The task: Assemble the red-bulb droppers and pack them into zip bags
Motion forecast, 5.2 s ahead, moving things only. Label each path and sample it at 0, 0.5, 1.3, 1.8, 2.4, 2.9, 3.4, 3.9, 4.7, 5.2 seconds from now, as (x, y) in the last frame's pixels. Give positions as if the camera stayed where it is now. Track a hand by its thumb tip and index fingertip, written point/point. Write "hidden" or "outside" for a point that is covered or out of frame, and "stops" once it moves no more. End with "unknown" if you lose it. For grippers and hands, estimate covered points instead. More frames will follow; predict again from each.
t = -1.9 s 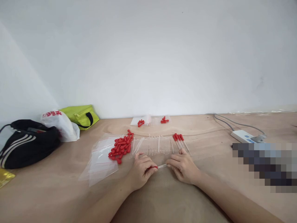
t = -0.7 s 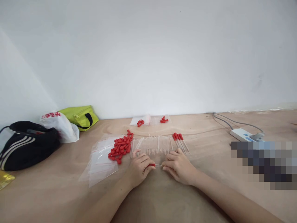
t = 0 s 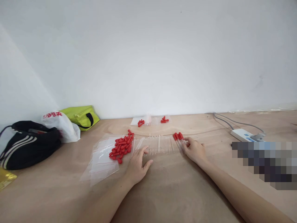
red rubber bulb: hidden hidden hidden (154, 166) (156, 160) (157, 165) (157, 169) (157, 167) (172, 136) (170, 136)
clear glass dropper tube: hidden hidden (167, 147) (164, 157) (163, 160) (163, 164) (163, 168) (162, 167) hidden hidden
left hand: (149, 160)/(149, 148) (146, 154)/(145, 149) (131, 146)/(130, 148) (157, 167)/(156, 168) (158, 161)/(159, 163) (160, 165)/(159, 168) (161, 170)/(160, 171) (161, 170)/(160, 170) (156, 165)/(157, 167) (139, 149)/(138, 150)
right hand: (184, 143)/(184, 140) (174, 142)/(176, 145) (172, 149)/(173, 153) (172, 159)/(166, 160) (171, 160)/(166, 162) (172, 161)/(165, 165) (169, 166)/(168, 172) (166, 167)/(166, 171) (175, 141)/(175, 141) (170, 142)/(171, 140)

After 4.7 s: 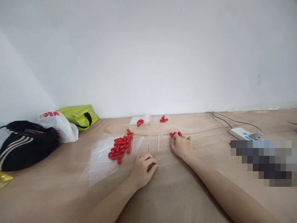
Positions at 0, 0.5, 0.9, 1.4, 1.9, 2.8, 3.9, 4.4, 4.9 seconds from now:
red rubber bulb: hidden hidden hidden (154, 163) (155, 160) (157, 166) (157, 167) (169, 135) (172, 135)
clear glass dropper tube: hidden hidden (167, 137) (168, 155) (164, 160) (163, 164) (162, 166) (175, 144) hidden
left hand: (156, 165)/(157, 166) (138, 148)/(137, 150) (127, 148)/(125, 151) (152, 165)/(155, 163) (156, 161)/(157, 163) (158, 164)/(159, 168) (158, 167)/(160, 169) (156, 165)/(159, 157) (161, 175)/(166, 163)
right hand: (175, 141)/(174, 140) (170, 141)/(171, 139) (169, 140)/(170, 141) (175, 159)/(171, 158) (171, 162)/(166, 162) (171, 161)/(164, 163) (166, 163)/(164, 169) (176, 142)/(175, 144) (175, 140)/(175, 141)

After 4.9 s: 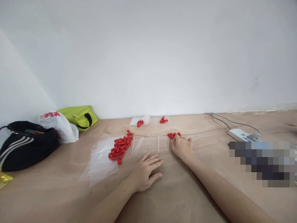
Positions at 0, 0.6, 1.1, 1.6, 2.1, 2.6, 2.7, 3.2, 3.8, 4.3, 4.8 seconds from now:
red rubber bulb: hidden hidden hidden hidden (153, 155) (154, 165) (155, 164) (156, 161) (155, 159) (155, 163) (155, 166)
clear glass dropper tube: hidden hidden (169, 146) (171, 149) (171, 151) (168, 152) (171, 150) (166, 157) (163, 158) (161, 162) (162, 165)
left hand: (161, 175)/(165, 163) (160, 175)/(164, 167) (131, 143)/(129, 144) (124, 140)/(123, 142) (148, 156)/(149, 158) (158, 167)/(161, 165) (157, 165)/(159, 166) (153, 164)/(153, 166) (154, 162)/(158, 157) (156, 163)/(159, 164) (158, 167)/(160, 168)
right hand: (174, 141)/(175, 142) (170, 143)/(170, 144) (174, 148)/(175, 151) (175, 152)/(176, 156) (176, 152)/(176, 156) (173, 153)/(172, 155) (175, 152)/(175, 154) (172, 157)/(168, 157) (170, 160)/(164, 159) (170, 163)/(161, 162) (169, 165)/(163, 167)

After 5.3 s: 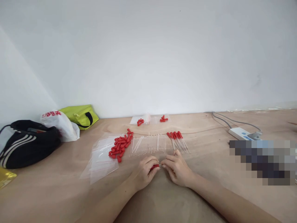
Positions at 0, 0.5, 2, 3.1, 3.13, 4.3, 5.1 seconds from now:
red rubber bulb: (155, 166) (174, 134) hidden hidden hidden hidden hidden
clear glass dropper tube: (161, 165) (177, 141) hidden hidden hidden hidden hidden
red rubber bulb: hidden hidden hidden (153, 160) (154, 160) (158, 164) (154, 168)
clear glass dropper tube: hidden hidden hidden (167, 158) (167, 158) (163, 163) (160, 167)
left hand: (158, 167)/(160, 168) (154, 163)/(158, 155) (152, 158)/(153, 157) (151, 161)/(151, 161) (151, 162)/(152, 161) (158, 165)/(160, 167) (158, 169)/(158, 171)
right hand: (164, 164)/(161, 167) (178, 138)/(178, 140) (167, 142)/(169, 142) (173, 159)/(170, 160) (172, 159)/(169, 159) (168, 162)/(164, 164) (163, 164)/(164, 171)

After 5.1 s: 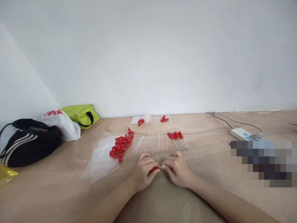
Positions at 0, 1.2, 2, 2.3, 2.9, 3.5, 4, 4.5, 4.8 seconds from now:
red rubber bulb: (155, 168) (173, 133) hidden hidden hidden hidden hidden hidden hidden
red rubber bulb: hidden hidden hidden hidden (155, 158) (156, 159) (156, 158) (157, 164) (156, 167)
clear glass dropper tube: hidden hidden hidden (167, 144) (170, 152) (165, 159) (163, 159) (163, 163) (162, 166)
left hand: (159, 169)/(159, 171) (154, 163)/(157, 163) (121, 142)/(121, 141) (126, 140)/(127, 138) (152, 158)/(157, 157) (158, 160)/(159, 161) (158, 159)/(159, 160) (159, 164)/(160, 168) (160, 167)/(160, 171)
right hand: (164, 165)/(164, 172) (170, 140)/(172, 142) (167, 141)/(168, 142) (170, 148)/(172, 151) (176, 156)/(169, 153) (170, 159)/(167, 161) (169, 161)/(165, 162) (170, 161)/(163, 164) (167, 164)/(164, 169)

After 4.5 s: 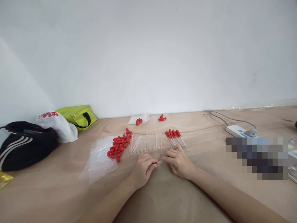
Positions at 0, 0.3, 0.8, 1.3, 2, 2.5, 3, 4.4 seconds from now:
red rubber bulb: (155, 163) (154, 166) (153, 161) (172, 132) hidden hidden hidden hidden
clear glass dropper tube: (161, 162) (160, 165) (160, 161) (177, 139) hidden hidden hidden hidden
red rubber bulb: hidden hidden hidden hidden hidden hidden (145, 152) (156, 164)
clear glass dropper tube: hidden hidden hidden hidden hidden (161, 136) (171, 146) (161, 162)
left hand: (157, 163)/(158, 166) (157, 166)/(158, 169) (154, 161)/(156, 157) (152, 161)/(154, 161) (154, 164)/(154, 162) (124, 146)/(120, 147) (142, 152)/(141, 155) (158, 164)/(159, 167)
right hand: (168, 159)/(161, 163) (165, 163)/(162, 167) (164, 161)/(162, 163) (177, 138)/(176, 136) (164, 139)/(165, 142) (164, 139)/(166, 141) (176, 151)/(171, 147) (168, 159)/(163, 162)

